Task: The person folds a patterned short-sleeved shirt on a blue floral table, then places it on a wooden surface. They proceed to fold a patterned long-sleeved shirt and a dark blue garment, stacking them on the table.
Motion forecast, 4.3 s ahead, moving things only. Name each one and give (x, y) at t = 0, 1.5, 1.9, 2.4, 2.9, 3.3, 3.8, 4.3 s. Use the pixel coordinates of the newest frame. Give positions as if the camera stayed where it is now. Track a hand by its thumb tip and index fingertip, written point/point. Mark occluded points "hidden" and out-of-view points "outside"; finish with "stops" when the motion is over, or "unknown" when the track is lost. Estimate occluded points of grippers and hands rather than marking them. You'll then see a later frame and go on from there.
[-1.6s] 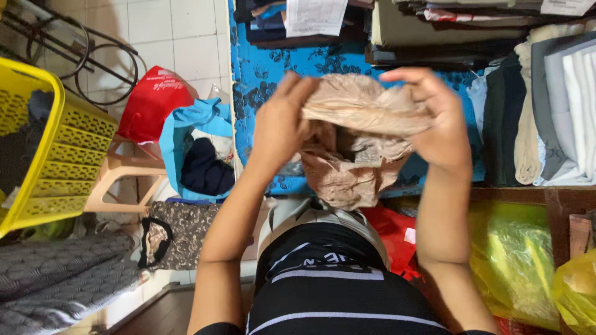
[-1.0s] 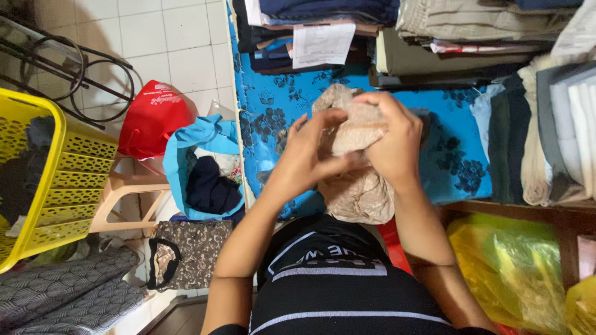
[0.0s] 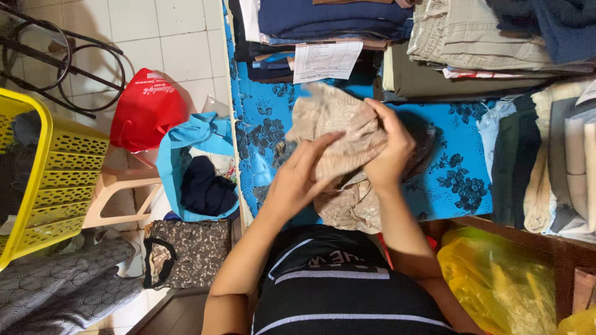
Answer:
beige and blue patterned shirt: (346, 154) (349, 177) (348, 181) (339, 175) (340, 171) (314, 180) (335, 189) (326, 186)
left hand: (331, 176)/(332, 137) (321, 173)/(322, 151) (319, 164)/(326, 135) (314, 148)/(307, 126) (250, 106)/(251, 122) (287, 124)/(263, 90) (200, 209)/(203, 178) (327, 202)/(322, 146)
right hand: (357, 130)/(366, 107) (351, 138)/(361, 122) (354, 155)/(352, 124) (338, 155)/(346, 146) (372, 229)/(362, 205) (349, 200)/(349, 185) (405, 183)/(409, 181) (339, 213)/(375, 199)

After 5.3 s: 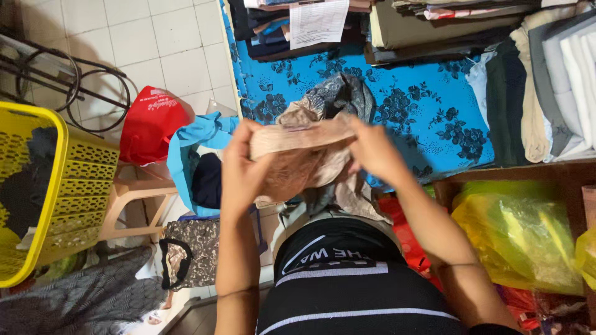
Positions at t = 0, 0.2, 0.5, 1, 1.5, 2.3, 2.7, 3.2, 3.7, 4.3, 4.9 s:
beige and blue patterned shirt: (315, 149) (347, 99) (337, 76) (337, 99) (331, 95) (331, 91) (324, 99) (325, 97) (336, 96) (355, 115) (356, 121)
left hand: (277, 145)/(266, 134) (309, 146)/(290, 101) (284, 136)/(278, 104) (324, 119)/(318, 98) (330, 110)/(317, 92) (351, 127)/(338, 68) (352, 121)/(348, 95) (352, 118)/(342, 102) (367, 123)/(361, 103) (387, 148)/(400, 123) (361, 127)/(368, 99)
right hand: (358, 147)/(344, 123) (382, 77)/(398, 40) (370, 96)/(380, 65) (374, 116)/(365, 89) (361, 107)/(367, 81) (374, 82)/(380, 73) (374, 83)/(376, 58) (369, 83)/(386, 54) (389, 89)/(408, 60) (430, 118)/(452, 112) (402, 130)/(408, 96)

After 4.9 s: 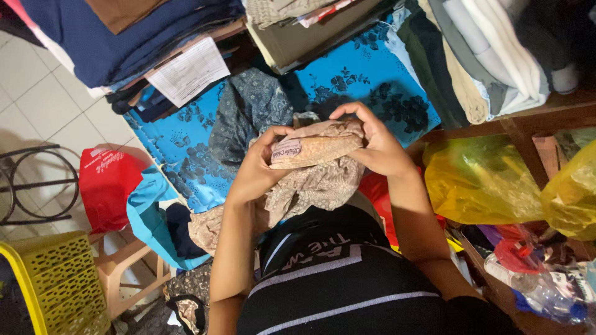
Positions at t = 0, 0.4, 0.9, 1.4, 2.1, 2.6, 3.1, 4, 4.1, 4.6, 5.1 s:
beige and blue patterned shirt: (293, 163) (280, 155) (276, 151) (261, 157) (263, 139) (248, 154) (247, 152) (269, 148) (276, 151) (346, 189) (345, 227)
left hand: (302, 165)/(296, 136) (291, 164)/(289, 139) (262, 150)/(260, 126) (257, 141)/(246, 127) (166, 179)/(170, 177) (189, 177)/(171, 160) (219, 152)/(204, 138) (233, 164)/(208, 141) (245, 168)/(211, 148) (335, 206)/(334, 189) (315, 219)/(321, 217)
right hand: (342, 150)/(334, 116) (309, 130)/(304, 109) (301, 130)/(292, 104) (281, 169)/(272, 139) (480, 47)/(460, 30) (307, 123)/(319, 86) (272, 152)/(262, 123) (321, 133)/(312, 120) (333, 132)/(324, 124) (429, 140)/(421, 134) (382, 199)/(372, 183)

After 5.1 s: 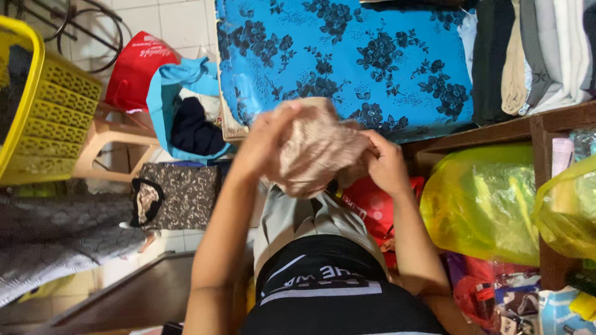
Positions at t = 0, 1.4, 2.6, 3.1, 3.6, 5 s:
beige and blue patterned shirt: (315, 149) (260, 146) (244, 135) (270, 139) (329, 165) (332, 146)
left hand: (293, 107)/(299, 120) (229, 130)/(247, 114) (208, 127)/(226, 120) (281, 178)/(294, 164) (266, 142)/(276, 137) (271, 112)/(279, 110)
right hand: (361, 150)/(360, 130) (284, 154)/(283, 146) (265, 170)/(292, 94) (279, 159)/(286, 138) (393, 146)/(395, 116) (389, 121)/(394, 113)

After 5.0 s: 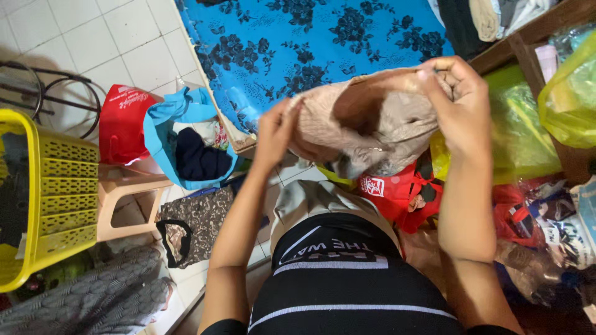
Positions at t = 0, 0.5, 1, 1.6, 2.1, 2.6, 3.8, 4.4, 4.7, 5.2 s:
beige and blue patterned shirt: (368, 121) (357, 121) (342, 120) (347, 132) (353, 118) (363, 126) (418, 132) (408, 165) (371, 108) (357, 110)
left hand: (297, 110)/(302, 107) (303, 101)/(303, 113) (254, 83)/(271, 88) (287, 130)/(289, 111) (295, 108)/(294, 99) (279, 81)/(289, 63) (325, 108)/(333, 97) (313, 130)/(309, 128) (289, 52)/(280, 54) (234, 125)/(246, 108)
right hand: (419, 78)/(421, 69) (455, 98)/(454, 85) (423, 133)/(426, 103) (438, 125)/(447, 120) (452, 79)/(457, 84) (463, 133)/(459, 118) (561, 106)/(564, 109) (546, 93)/(550, 91) (486, 89)/(490, 73) (485, 116)/(473, 98)

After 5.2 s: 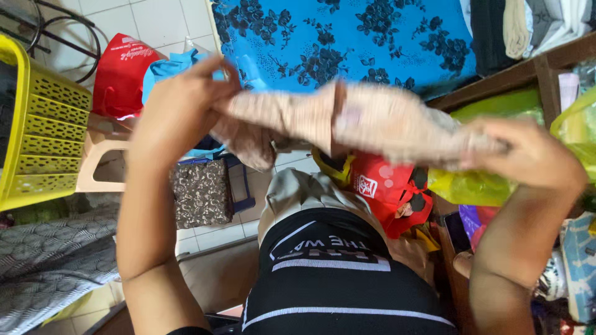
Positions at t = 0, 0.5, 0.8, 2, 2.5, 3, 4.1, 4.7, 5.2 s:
beige and blue patterned shirt: (354, 121) (324, 83) (340, 77) (409, 82) (385, 48) (351, 52) (327, 56) (323, 52) (323, 53)
left hand: (227, 113)/(242, 98) (208, 29)/(208, 6) (210, 54)/(219, 35) unknown
right hand: (477, 150)/(469, 130) (437, 59)/(450, 38) (450, 47)/(451, 42) (524, 112)/(549, 85) (384, 128)/(375, 102) (301, 146)/(305, 130) (358, 57)/(377, 30) (312, 84)/(313, 59) (320, 81)/(325, 54)

